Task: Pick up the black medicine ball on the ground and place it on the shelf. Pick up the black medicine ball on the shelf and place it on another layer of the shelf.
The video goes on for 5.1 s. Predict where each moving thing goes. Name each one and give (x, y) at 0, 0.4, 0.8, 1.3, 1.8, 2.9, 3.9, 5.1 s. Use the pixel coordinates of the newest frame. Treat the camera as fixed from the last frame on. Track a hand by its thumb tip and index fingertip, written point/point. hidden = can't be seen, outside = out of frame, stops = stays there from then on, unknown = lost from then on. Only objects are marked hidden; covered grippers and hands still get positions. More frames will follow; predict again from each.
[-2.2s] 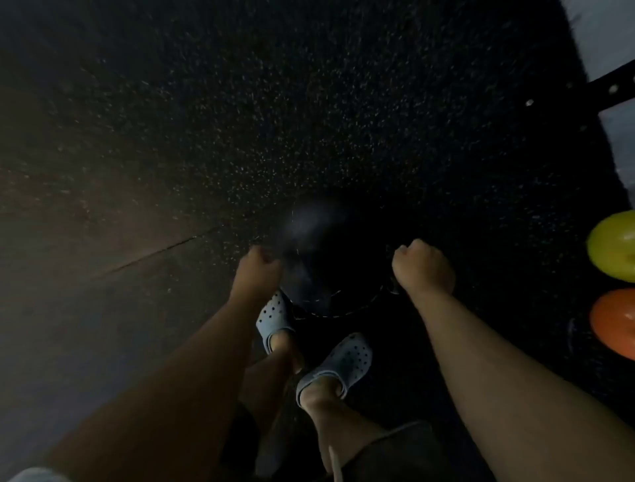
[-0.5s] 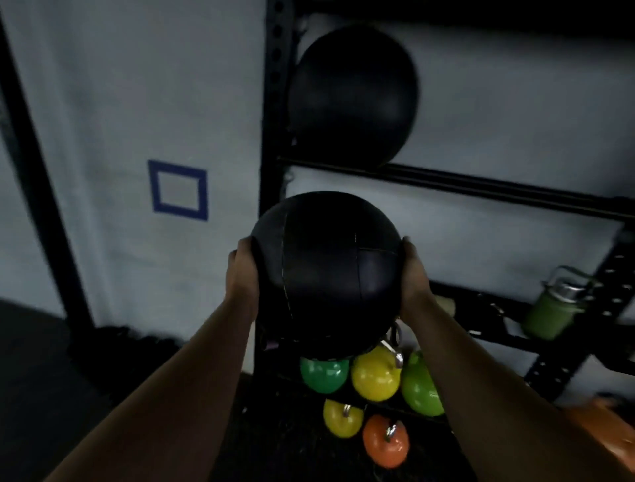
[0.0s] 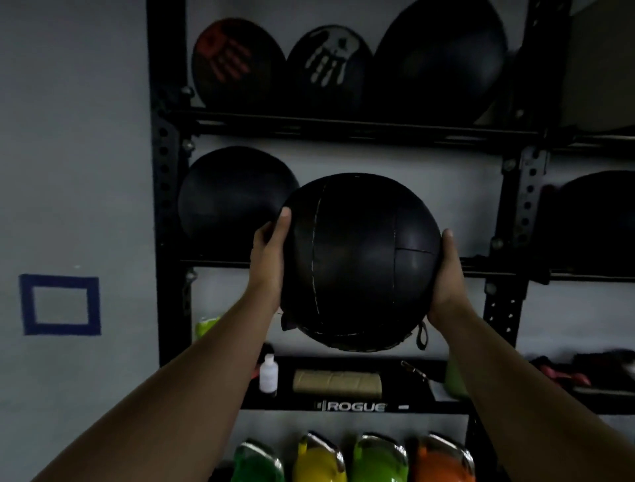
black medicine ball with purple loop: (359, 261) (371, 208) (362, 211) (352, 219) (354, 217) hidden (349, 213) (349, 213)
large black medicine ball with orange loop: (442, 62) (442, 62) (442, 62) (442, 62) (442, 62) (442, 62) (442, 62) (427, 56)
left hand: (292, 211)/(287, 219) (332, 167)/(311, 176) (349, 180)/(332, 168) (339, 184)/(326, 178) (336, 195)/(325, 188) outside (454, 312)/(458, 307) (431, 35)/(400, 32)
right hand: (441, 232)/(416, 238) (430, 183)/(410, 191) (406, 188)/(404, 185) (389, 185)/(383, 183) (391, 189)/(385, 186) outside (560, 339)/(543, 336) (508, 57)/(507, 65)

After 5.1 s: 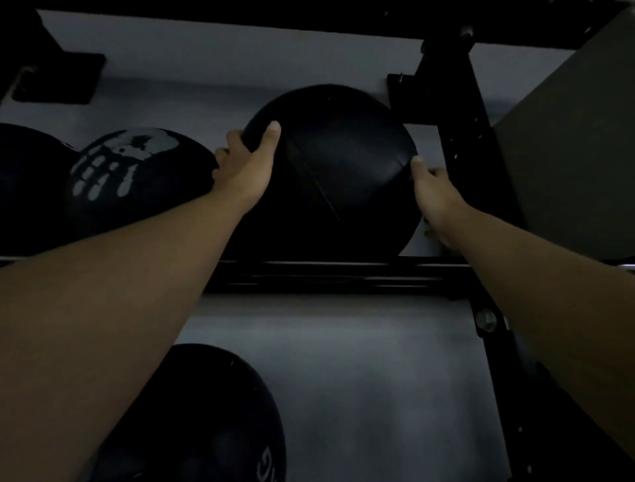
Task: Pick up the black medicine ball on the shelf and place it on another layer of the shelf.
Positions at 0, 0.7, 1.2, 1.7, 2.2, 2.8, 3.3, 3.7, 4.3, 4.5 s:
large black medicine ball with orange loop: (327, 177) (328, 173) (334, 143) (350, 115) (435, 298) (413, 426) (418, 437) (430, 453) (425, 481) outside
left hand: (273, 119)/(243, 128) (274, 121)/(255, 131) (228, 72)/(218, 110) outside/(195, 75) (188, 245)/(237, 280) (300, 357)/(280, 382) (386, 350)/(364, 325) (396, 365)/(365, 331) outside/(340, 414) outside
right hand: (418, 154)/(426, 172) (416, 150)/(399, 165) (453, 102)/(440, 132) outside/(525, 51) outside (572, 373)/(545, 359) (483, 350)/(469, 333) (493, 365)/(478, 338) outside/(565, 458) outside

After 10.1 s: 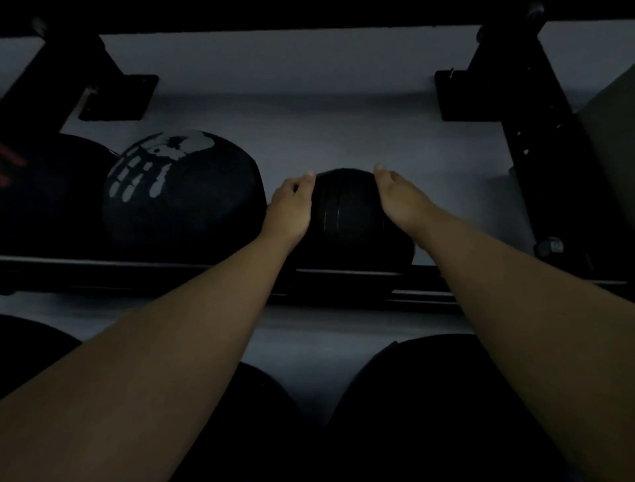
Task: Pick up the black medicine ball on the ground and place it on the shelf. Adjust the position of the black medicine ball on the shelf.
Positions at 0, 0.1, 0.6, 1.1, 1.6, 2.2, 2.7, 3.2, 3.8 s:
large black medicine ball with orange loop: (442, 417) (442, 417) (442, 417) (442, 417) (442, 417) outside outside outside outside
left hand: (309, 170)/(309, 182) (309, 168)/(309, 180) (306, 173)/(311, 191) (328, 197)/(317, 177) (358, 250)/(348, 229) outside/(371, 416) (470, 417)/(366, 384) (441, 375)/(383, 368) (387, 374)/(354, 384)
right hand: (379, 164)/(377, 177) (381, 164)/(379, 175) (388, 175)/(378, 182) (379, 198)/(385, 179) (394, 233)/(391, 216) (609, 452)/(569, 366) (521, 348)/(498, 334) (512, 349)/(496, 325) (485, 346)/(482, 336)

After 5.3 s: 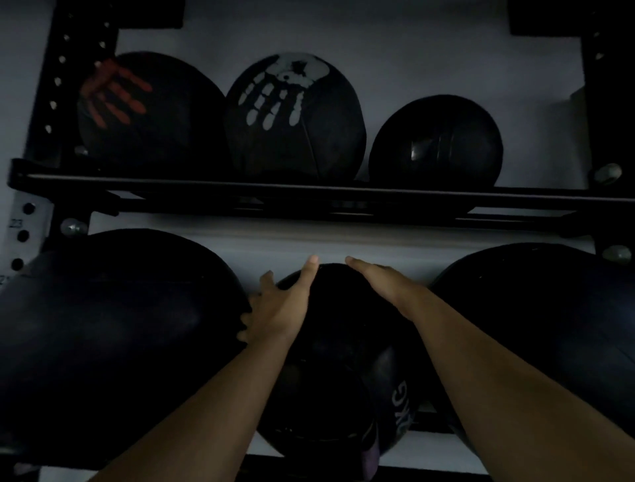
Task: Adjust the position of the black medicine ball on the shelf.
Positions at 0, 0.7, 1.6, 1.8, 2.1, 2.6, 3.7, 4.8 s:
black medicine ball with purple loop: (337, 363) (340, 366) (335, 359) (330, 361) (335, 360) (337, 360) (333, 364) (326, 353)
left hand: (314, 261)/(280, 272) (282, 301)/(267, 289) (319, 288)/(295, 277) (310, 281)/(298, 268) (316, 288)/(285, 281) (323, 288)/(295, 273) (309, 303)/(293, 274) (19, 256)/(54, 253)
right hand: (345, 257)/(354, 276) (337, 254)/(344, 278) (357, 259)/(374, 266) (356, 260)/(364, 262) (357, 257)/(356, 270) (355, 262)/(355, 265) (359, 289)/(368, 274) (103, 255)/(165, 237)

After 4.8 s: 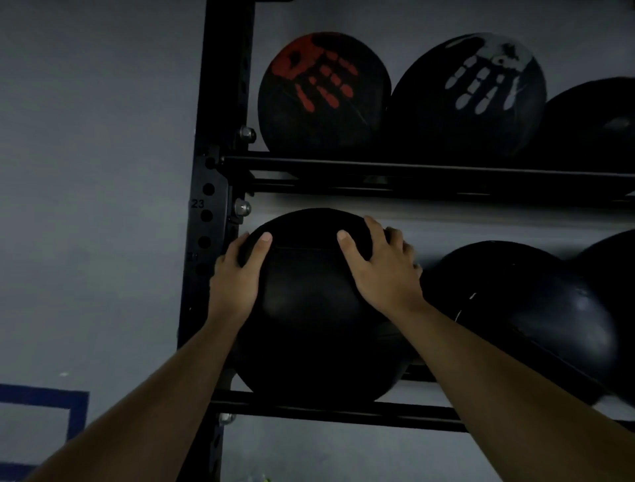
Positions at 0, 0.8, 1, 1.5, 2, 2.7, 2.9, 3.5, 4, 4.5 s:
small black ribbed slam ball: (593, 124) (593, 124) (593, 124) (593, 124) (606, 135) (597, 134) (606, 134) (617, 126) stops
left hand: (267, 234)/(252, 232) (321, 222)/(310, 215) (440, 195)/(428, 179) (623, 98)/(594, 81) outside/(612, 73) (619, 83)/(587, 82) (626, 83)/(590, 78) (614, 62)/(588, 50) (460, 67)/(438, 53) (460, 70)/(440, 51)
right hand: (343, 233)/(364, 216) (400, 232)/(402, 213) (519, 194)/(512, 178) outside outside outside/(617, 93) outside/(622, 87) (623, 50)/(595, 53) (490, 54)/(487, 35) (491, 57)/(491, 35)

